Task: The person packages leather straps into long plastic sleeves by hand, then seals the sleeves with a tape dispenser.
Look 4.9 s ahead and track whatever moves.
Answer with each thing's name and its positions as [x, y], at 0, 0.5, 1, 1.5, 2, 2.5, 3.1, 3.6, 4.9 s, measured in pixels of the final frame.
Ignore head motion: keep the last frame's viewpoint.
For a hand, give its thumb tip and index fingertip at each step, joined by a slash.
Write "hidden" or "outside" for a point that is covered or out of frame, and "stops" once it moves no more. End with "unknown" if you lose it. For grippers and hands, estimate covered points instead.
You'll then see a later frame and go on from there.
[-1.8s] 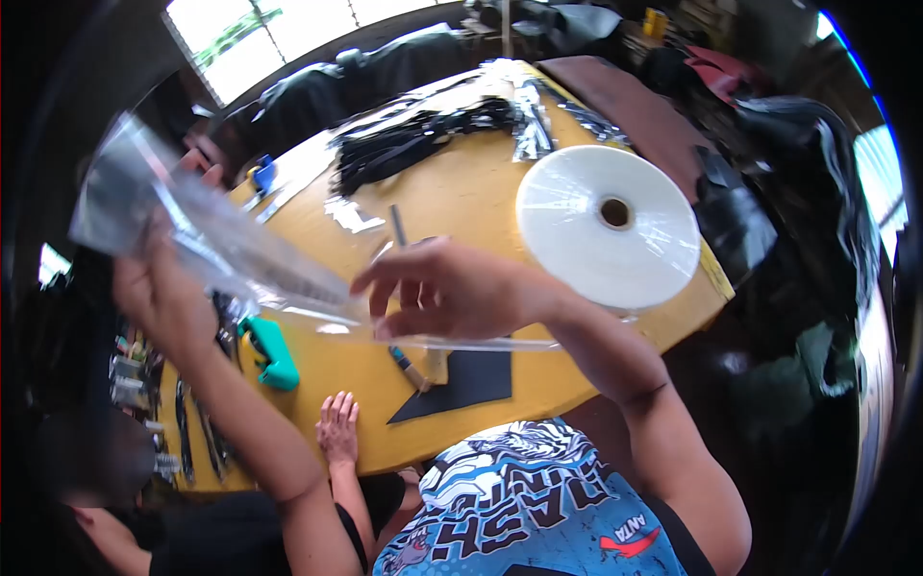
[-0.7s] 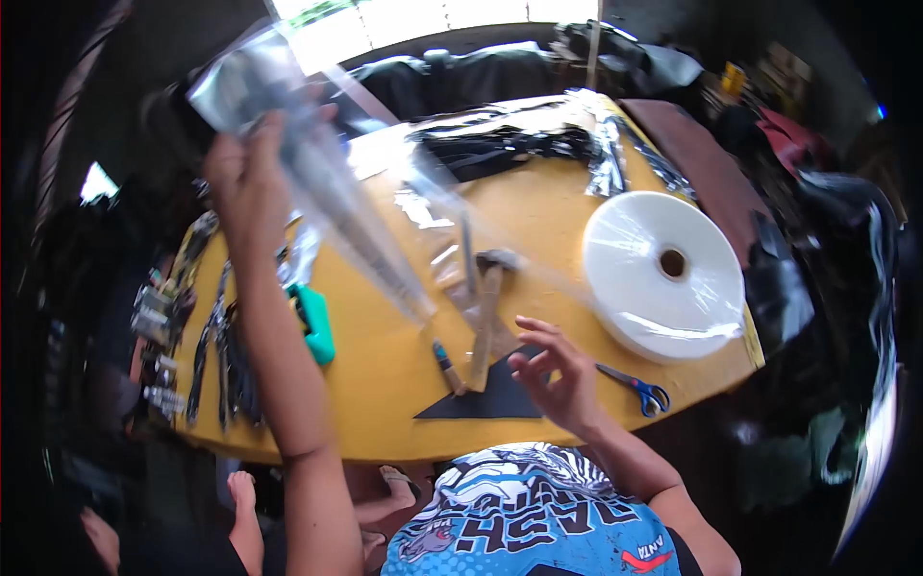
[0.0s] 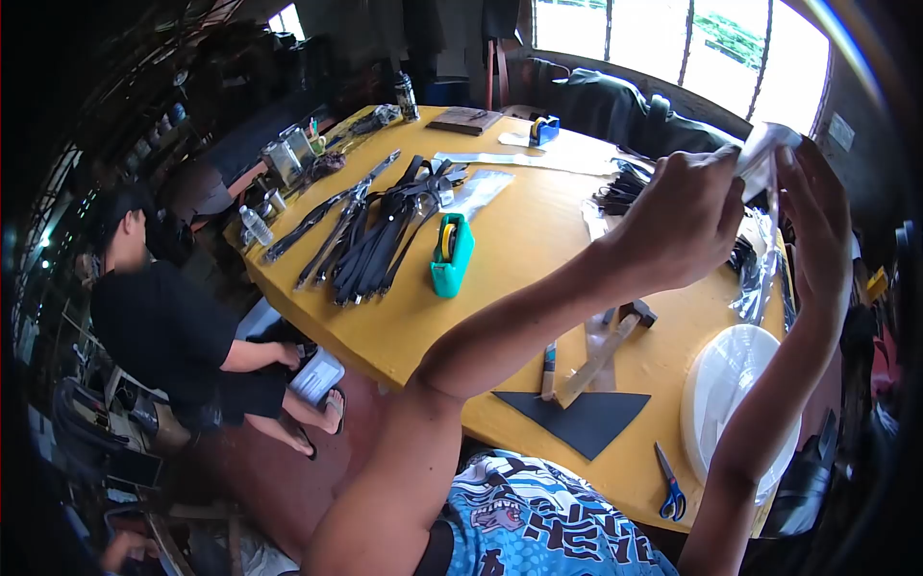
long clear plastic sleeve wrapped around a dark strap: [764, 180] [747, 144] [718, 222] [779, 281] [762, 280] [745, 257] [728, 246] [669, 193] [379, 174]
left hand: [736, 195]/[726, 192] [743, 151]/[744, 137] [747, 139]/[752, 143] [820, 137]/[830, 132] [799, 183]/[800, 190] [739, 304]/[747, 301] [729, 305]/[735, 306] [687, 178]/[685, 166] [412, 188]/[419, 173]
right hand: [783, 149]/[773, 128] [771, 192]/[773, 161] [759, 273]/[759, 275] [800, 350]/[807, 349] [705, 375]/[705, 383] [693, 358]/[693, 370] [715, 451]/[729, 445] [867, 370]/[868, 362] [474, 304]/[482, 307]

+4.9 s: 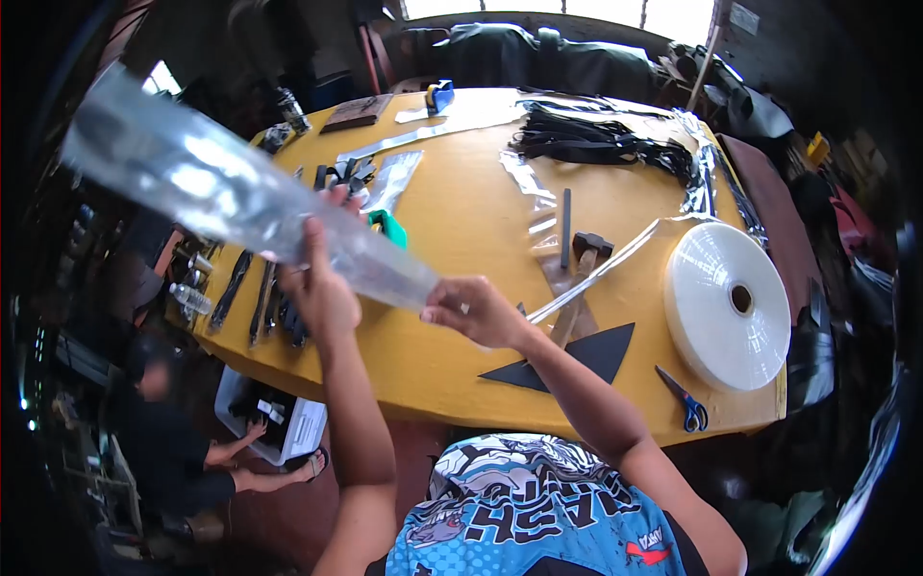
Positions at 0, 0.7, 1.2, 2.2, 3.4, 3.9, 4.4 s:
long clear plastic sleeve wrapped around a dark strap: [274, 216] [239, 252] [279, 215] [324, 286] [378, 321] [434, 302] [432, 285]
left hand: [312, 219]/[316, 196] [206, 232]/[223, 207] [246, 188]/[267, 164] [293, 257]/[306, 243] [348, 293]/[360, 281] [407, 271]/[422, 261] [408, 254]/[425, 245]
right hand: [426, 312]/[436, 312] [524, 255]/[531, 255] [523, 410]/[527, 402] [455, 365]/[468, 362] [461, 375]/[461, 354] [506, 367]/[493, 356] [531, 381]/[520, 367]

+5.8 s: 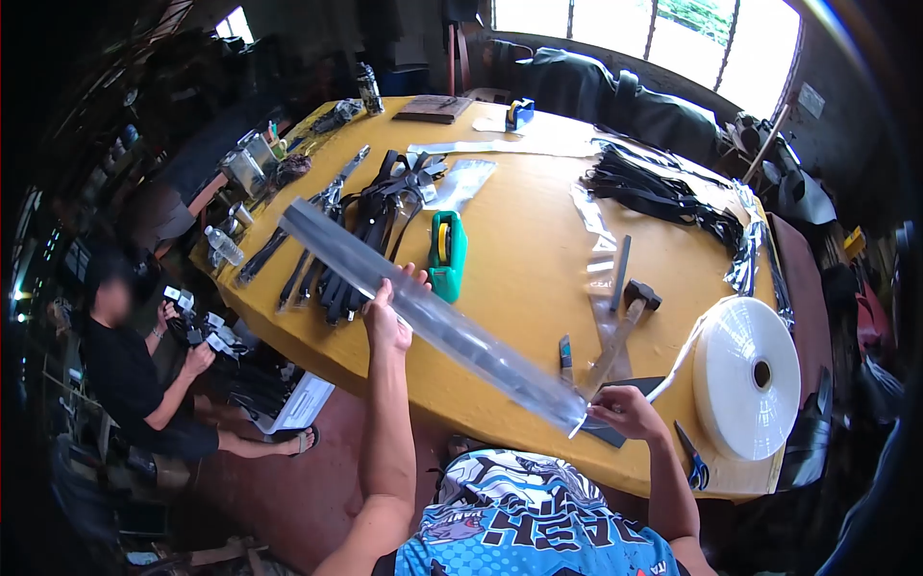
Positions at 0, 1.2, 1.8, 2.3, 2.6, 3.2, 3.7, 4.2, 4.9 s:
long clear plastic sleeve wrapped around a dark strap: [425, 314] [461, 328] [473, 266] [571, 268] [619, 308] [627, 327] [611, 322] [583, 311] [559, 311]
left hand: [384, 281]/[400, 267] [407, 277]/[423, 263] [398, 189]/[415, 166] [486, 148]/[505, 137] [548, 208]/[565, 210] [598, 302]/[614, 304] [614, 338]/[621, 332] [612, 362]/[621, 357] [453, 199]/[455, 198]
right hand: [588, 415]/[592, 413] [602, 426]/[600, 411] [627, 393]/[630, 368] [669, 419]/[663, 411] [694, 433]/[690, 418] [682, 407]/[677, 397] [661, 414]/[655, 405] [641, 401]/[637, 391] [589, 397]/[594, 401]

